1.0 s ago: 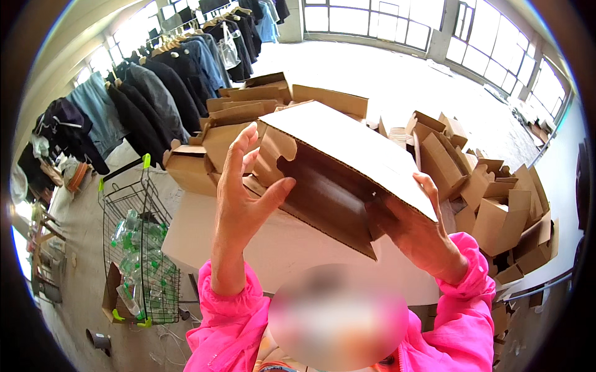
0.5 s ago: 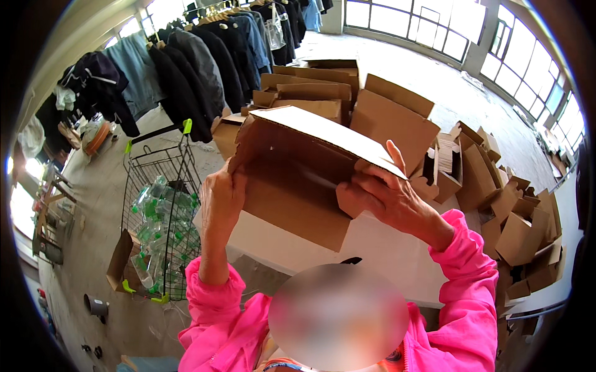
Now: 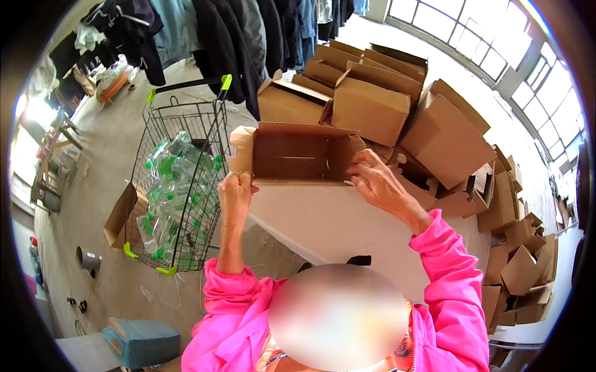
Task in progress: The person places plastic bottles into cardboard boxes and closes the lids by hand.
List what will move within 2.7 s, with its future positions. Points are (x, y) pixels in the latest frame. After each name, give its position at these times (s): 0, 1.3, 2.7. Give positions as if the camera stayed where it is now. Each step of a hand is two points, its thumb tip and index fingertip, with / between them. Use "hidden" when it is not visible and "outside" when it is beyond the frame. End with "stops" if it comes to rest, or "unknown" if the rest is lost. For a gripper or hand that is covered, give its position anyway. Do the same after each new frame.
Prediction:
open brown cardboard box: (298, 155) (322, 191) (315, 189)
left hand: (243, 172)/(246, 184) (190, 263)/(184, 263) (166, 235)/(155, 229)
right hand: (353, 184)/(351, 168) (364, 195)/(364, 180) (351, 199)/(356, 186)

